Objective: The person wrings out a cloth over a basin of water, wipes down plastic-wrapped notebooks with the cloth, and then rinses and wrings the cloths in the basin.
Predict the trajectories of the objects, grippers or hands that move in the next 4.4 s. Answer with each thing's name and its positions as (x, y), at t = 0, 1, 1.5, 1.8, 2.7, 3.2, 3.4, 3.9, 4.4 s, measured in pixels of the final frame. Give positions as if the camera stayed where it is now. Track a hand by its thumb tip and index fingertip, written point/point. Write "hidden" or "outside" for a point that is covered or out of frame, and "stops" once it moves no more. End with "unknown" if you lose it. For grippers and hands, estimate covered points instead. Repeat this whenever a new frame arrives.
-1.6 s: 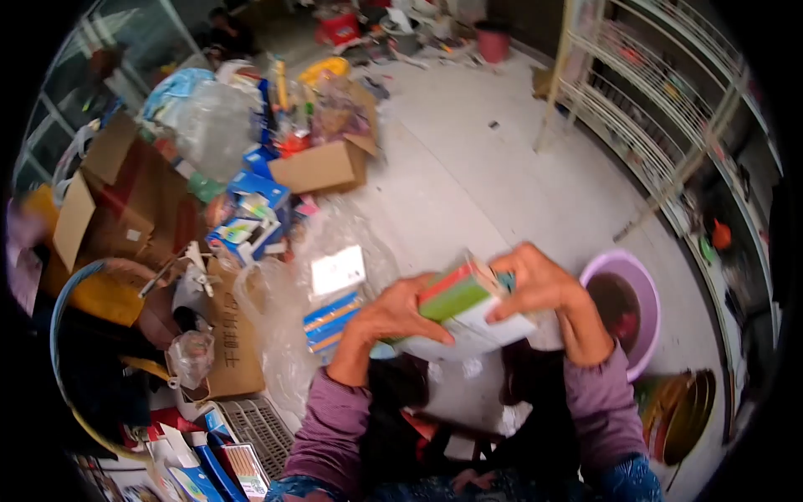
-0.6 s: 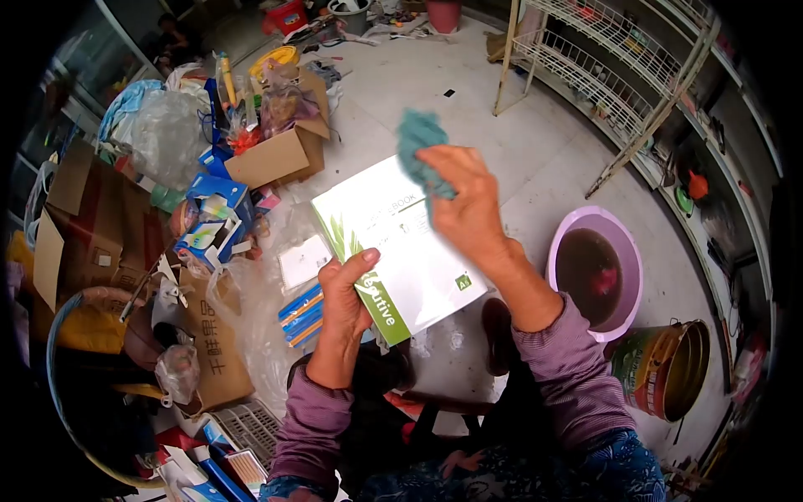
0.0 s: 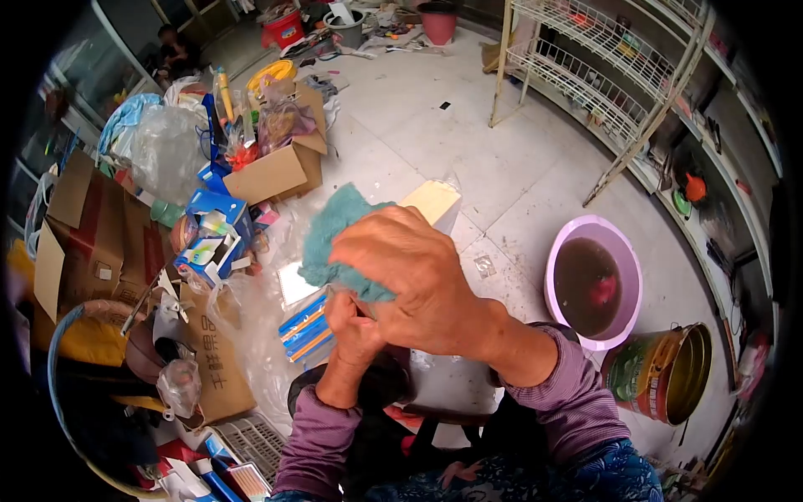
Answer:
teal cloth: (336, 238) (368, 234) (390, 223) (427, 203) (426, 206) (436, 278) (437, 232) (327, 285) (388, 210)
wrapped pack of green-and-white notebooks: (420, 213) (371, 293) (348, 261) (338, 247) (334, 248) (356, 216) (327, 259) (351, 252) (358, 293)
left hand: (400, 295)/(369, 280) (320, 276)/(353, 254) (305, 252)/(339, 225) (300, 254)/(325, 232) (297, 256)/(317, 235) (308, 239)/(334, 217) (271, 256)/(323, 214) (299, 266)/(356, 231) (315, 265)/(371, 229)
right hand: (370, 284)/(347, 253) (413, 321)/(390, 300) (419, 250)/(406, 235) (432, 215)/(426, 183) (425, 187)/(417, 182) (402, 252)/(400, 230) (385, 303)/(383, 268) (357, 359)/(323, 348) (406, 242)/(390, 222)

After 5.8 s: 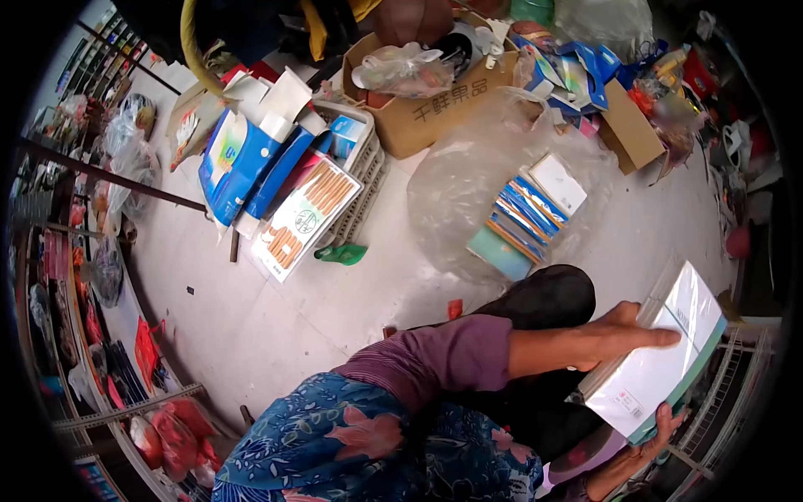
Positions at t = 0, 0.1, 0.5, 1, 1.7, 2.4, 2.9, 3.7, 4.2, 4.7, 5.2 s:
teal cloth: (655, 457) (653, 445) (640, 359) (637, 362) (636, 363) (651, 347) (648, 351) (646, 346) (650, 340) (653, 337) (657, 332)
wrapped pack of green-and-white notebooks: (655, 354) (653, 332) (442, 238) (284, 216) (300, 210) (303, 200) stops
single white notebook with blue spine: hidden hidden hidden hidden hidden (539, 201) (539, 201) (539, 201) (537, 189) (545, 185) (552, 178)
left hand: (673, 335)/(666, 333) (651, 342)/(654, 310) (419, 252)/(437, 236) (273, 228)/(280, 215) (293, 219)/(320, 230) (502, 257)/(499, 255) (536, 206)/(539, 197) (538, 203)/(543, 194) (544, 196)/(543, 186) (560, 205)/(554, 186) (530, 208)/(547, 198)
right hand: (672, 408)/(682, 390) (676, 390)/(686, 368) (678, 367)/(664, 349) (671, 369)/(661, 359) (668, 374)/(662, 358) (675, 349)/(667, 343) (672, 358)/(665, 349) (674, 349)/(652, 345) (675, 342)/(655, 337) (675, 340)/(657, 335) (681, 339)/(666, 330)

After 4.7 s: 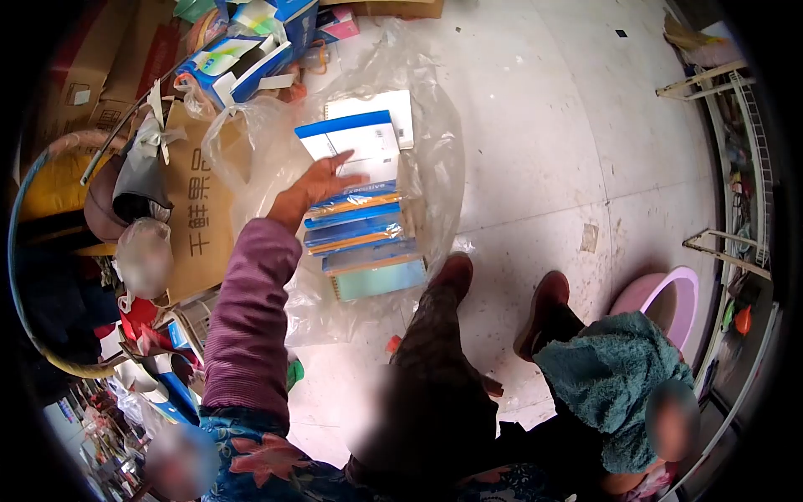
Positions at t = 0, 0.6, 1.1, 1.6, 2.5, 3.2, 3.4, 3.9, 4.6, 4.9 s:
teal cloth: (612, 380) (611, 384) (609, 380) (608, 377) (612, 376) (708, 383) hidden hidden (707, 428) (599, 473)
wrapped pack of blue-and-white notebooks: (359, 200) (359, 200) (361, 194) (356, 157) (360, 156) (380, 135) (484, 180) (651, 405) (592, 307) (594, 294)
single white notebook with blue spine: (351, 148) (355, 128) stops
left hand: (363, 182)/(347, 155) (344, 216)/(353, 178) (346, 205)/(352, 185) (339, 163)/(333, 141) (331, 185)/(325, 159) (255, 183)/(336, 140) (260, 317)/(414, 183) outside/(656, 422) (582, 403)/(602, 321) (573, 402)/(585, 320)
right hand: (659, 395)/(634, 331) (671, 404)/(649, 330) (651, 392)/(624, 326) (655, 388)/(623, 329) (670, 383)/(635, 329) (725, 412)/(732, 353) unknown

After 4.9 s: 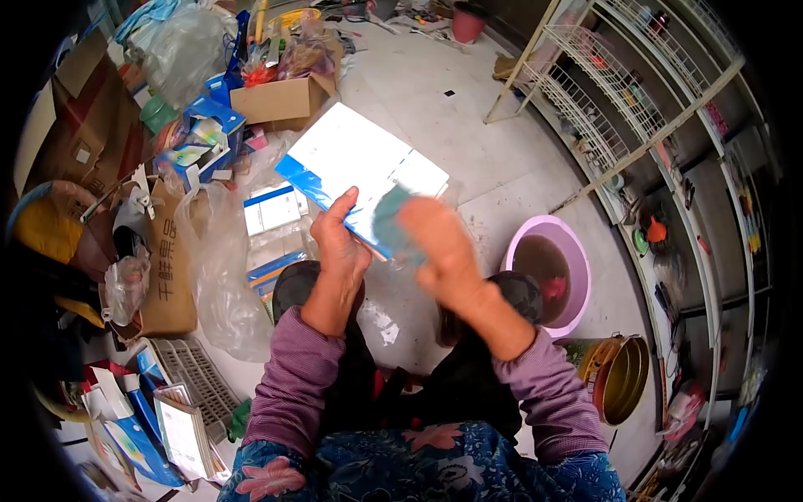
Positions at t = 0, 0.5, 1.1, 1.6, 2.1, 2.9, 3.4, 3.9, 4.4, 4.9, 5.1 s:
teal cloth: (395, 223) (419, 204) (384, 199) (408, 110) (406, 178) (492, 275) (454, 183) (414, 236) (415, 122) (449, 145) (473, 205)
wrapped pack of blue-and-white notebooks: (360, 178) (357, 175) (389, 178) (410, 208) (381, 190) (403, 191) (409, 159) (372, 196) (407, 217) (396, 211) (368, 194)
left hand: (348, 192)/(352, 180) (353, 192)/(349, 179) (378, 206)/(373, 190) (402, 226)/(398, 200) (375, 209)/(374, 190) (366, 209)/(383, 184) (391, 198)/(378, 172) (363, 213)/(378, 182) (383, 238)/(406, 203) (355, 228)/(378, 189) (317, 209)/(347, 171)
right hand: (436, 246)/(417, 213) (449, 239)/(437, 201) (415, 232)/(396, 198) (409, 145)/(392, 118) (428, 206)/(411, 178) (440, 244)/(423, 221) (437, 230)/(455, 208) (416, 257)/(423, 224) (429, 148)/(409, 126) (449, 156)/(445, 139) (464, 183)/(460, 174)

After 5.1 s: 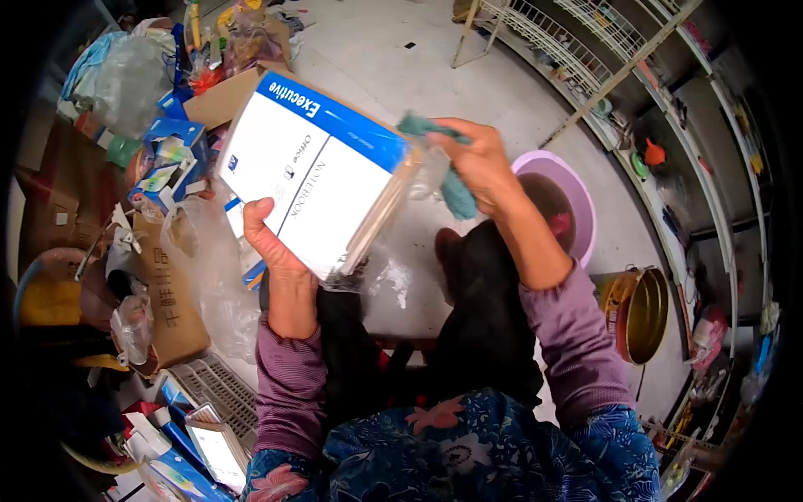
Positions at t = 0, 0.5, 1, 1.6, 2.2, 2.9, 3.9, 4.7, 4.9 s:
teal cloth: (442, 157) (317, 217) (380, 104) (539, 212) (350, 156) (468, 219) (540, 233) (456, 303) (416, 344)
wrapped pack of blue-and-white notebooks: (320, 173) (312, 180) (302, 176) (306, 191) (350, 213) (364, 203) (369, 314) (413, 347) (416, 351)
left hand: (266, 205)/(293, 154) (265, 203)/(297, 164) (266, 196)/(287, 163) (254, 219)/(296, 169) (300, 231)/(340, 160) (310, 224)/(343, 177) (372, 361)/(352, 313) (427, 391)/(414, 364) (429, 394)/(414, 368)
right hand: (425, 135)/(420, 125) (343, 264)/(318, 247) (391, 143)/(380, 113) (528, 265)/(536, 218) (370, 185)/(364, 164) (442, 176)/(432, 172) (540, 229)/(534, 205) (459, 336)/(458, 318) (447, 367)/(443, 350)

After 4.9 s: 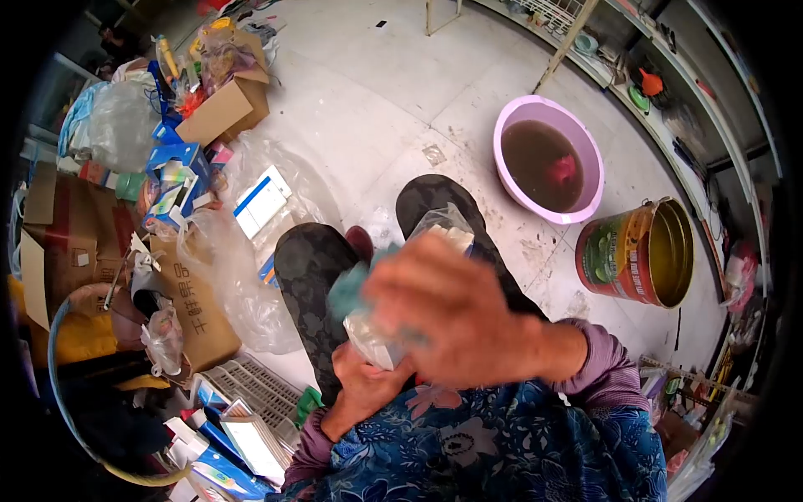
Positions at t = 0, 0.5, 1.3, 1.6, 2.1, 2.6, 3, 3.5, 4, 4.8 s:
teal cloth: (358, 289) (381, 248) (445, 193) (335, 253) (303, 288) (315, 260) (319, 267) (492, 186) (450, 220) (386, 292)
wrapped pack of blue-and-white notebooks: (395, 307) (393, 312) (361, 288) (369, 300) (350, 291) (395, 313) (404, 325) (331, 283) (311, 287) (310, 284)
left hand: (415, 352)/(395, 325) (410, 352)/(393, 324) (369, 327)/(352, 296) (350, 319)/(344, 282) (335, 306)/(332, 275) (388, 333)/(379, 309) (406, 347)/(397, 316) (319, 325)/(305, 275) (271, 321)/(286, 261) (277, 314)/(293, 264)
right hand: (399, 312)/(384, 291) (403, 275)/(392, 262) (472, 138)/(422, 142) (365, 204)/(352, 205) (370, 351)/(318, 300) (347, 320)/(299, 282) (332, 294)/(343, 263) (525, 136)/(489, 140) (498, 174)/(454, 172) (407, 358)/(395, 297)

